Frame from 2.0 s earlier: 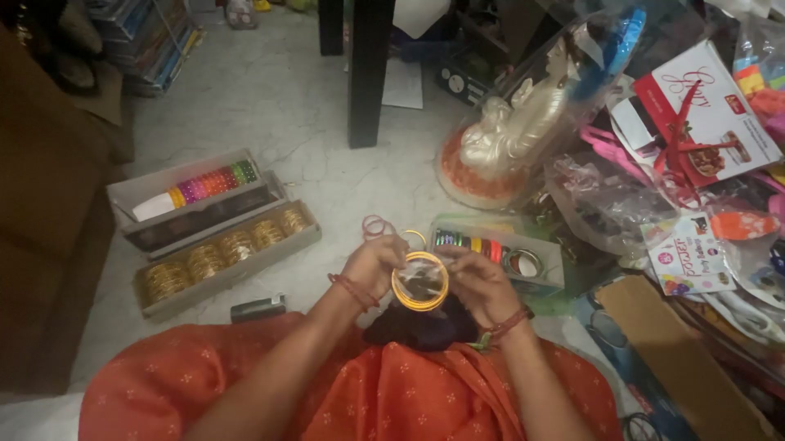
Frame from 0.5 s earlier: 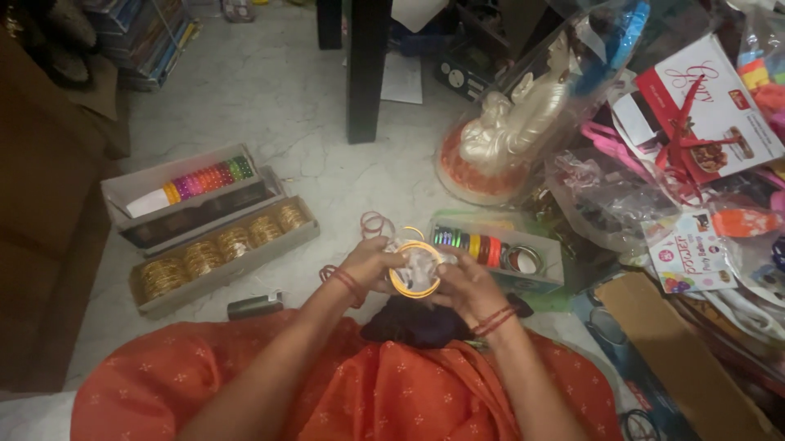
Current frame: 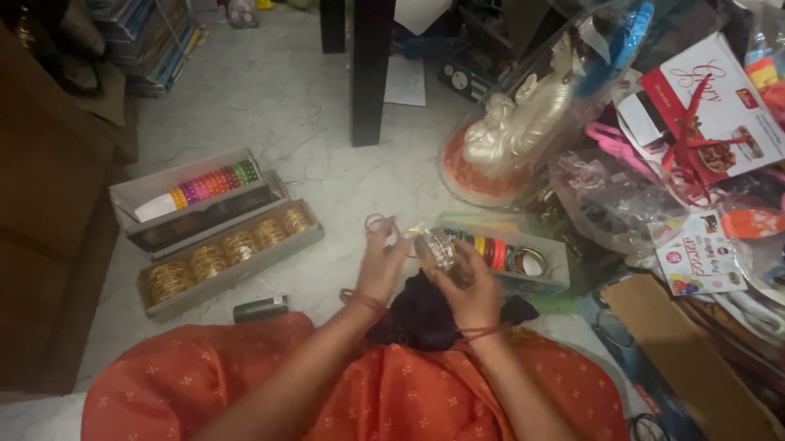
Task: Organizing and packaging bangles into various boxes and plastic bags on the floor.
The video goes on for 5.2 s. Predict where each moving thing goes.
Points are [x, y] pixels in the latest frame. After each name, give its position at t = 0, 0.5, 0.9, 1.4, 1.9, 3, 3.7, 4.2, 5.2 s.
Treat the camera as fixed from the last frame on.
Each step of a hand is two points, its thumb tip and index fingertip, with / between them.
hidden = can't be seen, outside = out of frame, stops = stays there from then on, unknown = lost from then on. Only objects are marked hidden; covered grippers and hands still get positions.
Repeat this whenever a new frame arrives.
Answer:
gold bangles in clear plastic bag: [435, 250] [409, 247] [425, 265] [428, 266] [406, 238] [413, 280] [430, 281] [445, 282] [446, 262]
dark navy cloth: [417, 315] [417, 315] [417, 315] [417, 315] [417, 315] [424, 298] [419, 290] [439, 324] [432, 325]
left hand: [404, 241]/[394, 221] [429, 263]/[399, 224] [438, 298]/[433, 246] [444, 298]/[436, 226] [421, 248]/[412, 220] [410, 247]/[437, 256] [418, 250]/[429, 253] [438, 275]/[448, 248] [457, 303]/[445, 224]
right hand: [434, 272]/[455, 241] [425, 287]/[428, 255] [429, 284]/[429, 253] [430, 282]/[430, 246] [461, 264]/[456, 261] [431, 263]/[457, 239] [434, 273]/[438, 252] [462, 266]/[444, 263] [467, 259]/[446, 253]

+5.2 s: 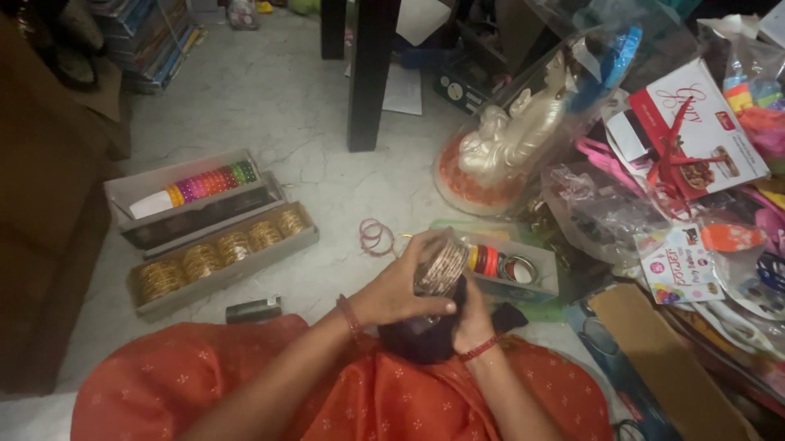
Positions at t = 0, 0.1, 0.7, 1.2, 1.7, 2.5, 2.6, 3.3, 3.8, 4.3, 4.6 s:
gold bangles in clear plastic bag: [442, 268] [439, 270] [438, 278] [416, 275] [417, 295] [446, 305] [447, 303] [405, 269] [429, 262] [418, 267] [422, 270]
dark navy cloth: [427, 332] [430, 331] [439, 327] [451, 291] [441, 302] [447, 351] [445, 350] [421, 327] stops
left hand: [452, 309]/[441, 230] [448, 311]/[440, 231] [441, 313]/[448, 250] [430, 301]/[429, 257] [426, 327]/[432, 267] [447, 342]/[462, 262] [450, 338]/[468, 271] [371, 231]/[419, 249] [399, 243]/[393, 228] [430, 297]/[418, 239] [424, 310]/[421, 241]
right hand: [462, 266]/[441, 259] [463, 266]/[441, 259] [456, 268]/[447, 253] [456, 273]/[466, 244] [430, 279]/[436, 264] [438, 276]/[419, 272] [435, 287]/[425, 282] [397, 308]/[427, 250] [427, 283]/[441, 249] [416, 307]/[429, 254] [415, 303]/[442, 245]

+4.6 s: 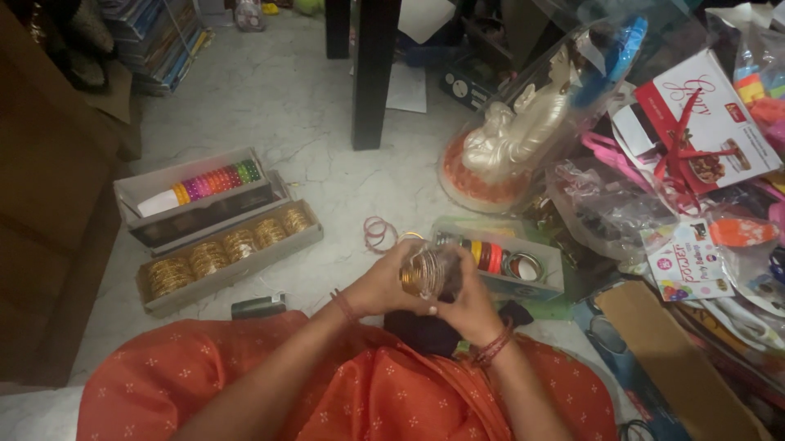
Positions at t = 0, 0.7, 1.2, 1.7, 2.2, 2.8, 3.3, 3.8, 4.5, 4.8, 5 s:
gold bangles in clear plastic bag: [428, 272] [432, 274] [456, 262] [418, 268] [424, 273] [427, 274] [425, 277] [427, 280] [430, 284] [435, 268] [442, 263]
left hand: [430, 312]/[427, 243] [428, 300]/[434, 252] [427, 257]/[442, 254] [393, 234]/[411, 239] [402, 240]/[419, 257] [421, 261]/[426, 254] [415, 256]/[414, 268] [414, 259]/[423, 266] [418, 268]/[429, 271] [416, 271]/[410, 262] [413, 271]/[407, 255]
right hand: [421, 305]/[448, 246] [416, 313]/[444, 252] [425, 279]/[480, 239] [435, 300]/[442, 251] [457, 273]/[458, 268] [444, 284]/[448, 259] [456, 268]/[456, 269] [456, 269]/[452, 266] [452, 275]/[452, 270] [460, 270]/[460, 270] [463, 269]/[469, 267]

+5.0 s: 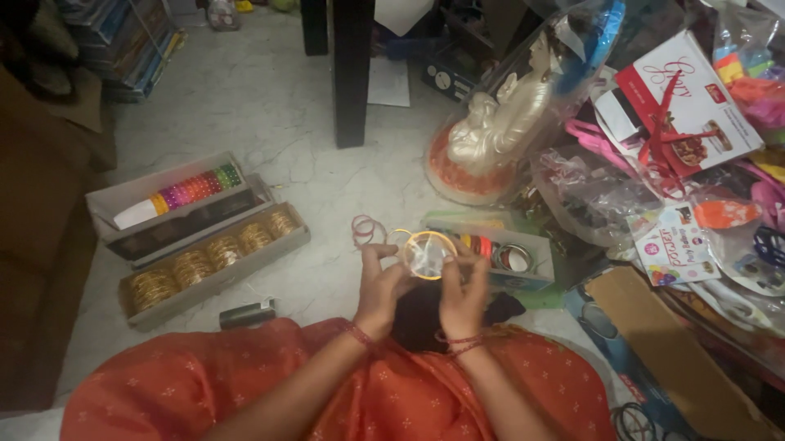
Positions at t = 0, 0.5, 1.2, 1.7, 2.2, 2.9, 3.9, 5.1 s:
gold bangles in clear plastic bag: [429, 256] [423, 266] [417, 273] [412, 264] [429, 262] [422, 273] [433, 309] [549, 254]
left hand: [401, 265]/[395, 250] [412, 267]/[400, 246] [406, 270]/[400, 253] [401, 262]/[401, 250] [400, 254]/[410, 237] [428, 298]/[438, 249] [437, 322]/[443, 277] [421, 285]/[437, 273]
right hand: [450, 261]/[456, 258] [443, 268]/[455, 250] [433, 276]/[432, 257] [442, 272]/[438, 260] [451, 278]/[443, 256] [432, 295]/[422, 280] [440, 279]/[427, 273] [566, 261]/[562, 250]

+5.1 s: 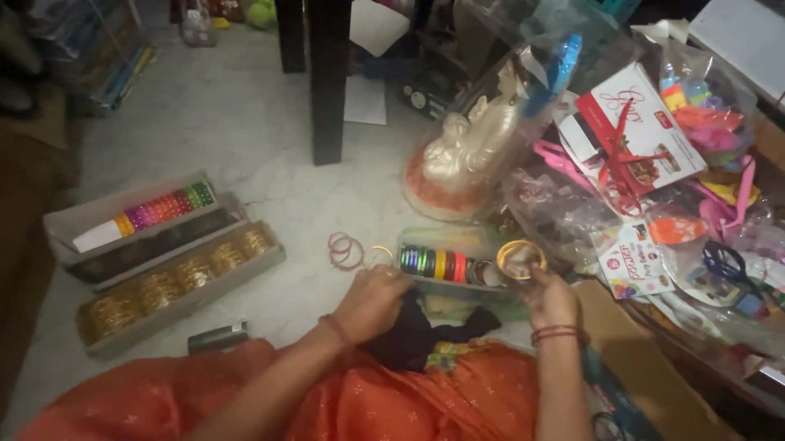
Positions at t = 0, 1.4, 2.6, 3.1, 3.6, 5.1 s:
gold bangles in clear plastic bag: [521, 261] [512, 263] [407, 294] [433, 276] [416, 288] [416, 288]
box of glossy multicolored bangles: [457, 269] [439, 268] [306, 302] [312, 306] [296, 315] [294, 313]
bunch of green and brown bangles: [487, 273] [487, 273] [487, 273] [487, 273] [487, 273] [355, 285]
left hand: [394, 299]/[410, 285] [383, 245]/[385, 233] [248, 297]/[247, 290] [254, 302]/[255, 292] [262, 300]/[264, 293] [334, 320]/[341, 311]
right hand: [538, 267]/[534, 256] [537, 261]/[519, 253] [425, 284]/[417, 291] [443, 287]/[445, 287] [350, 295]/[357, 290] [365, 294]/[372, 277]

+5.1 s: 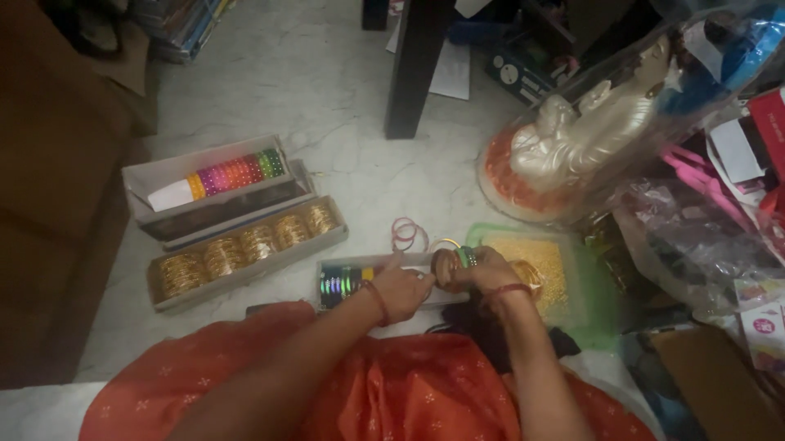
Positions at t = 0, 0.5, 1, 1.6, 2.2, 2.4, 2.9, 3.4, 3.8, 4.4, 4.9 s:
bunch of green and brown bangles: [454, 266] [460, 265] [462, 261] [454, 261] [414, 275] [414, 276] [413, 276] [415, 275] [416, 277] stops
left hand: [417, 295]/[424, 287] [436, 310]/[430, 296] [423, 316]/[432, 295] [417, 261]/[401, 244] [393, 269]/[386, 260] [390, 252]/[389, 251] [389, 275]/[387, 266] [402, 295]/[391, 270] [400, 281]/[392, 267] [388, 285]/[391, 271] [394, 274]/[392, 267]
right hand: [454, 275]/[459, 258] [473, 258]/[471, 258] [473, 253]/[465, 247] [458, 265]/[465, 248] [413, 284]/[414, 262] [408, 289]/[407, 265] [408, 291]/[408, 276] [418, 286]/[422, 264] [418, 292]/[423, 276] [432, 277]/[427, 267] [432, 283]/[426, 268]

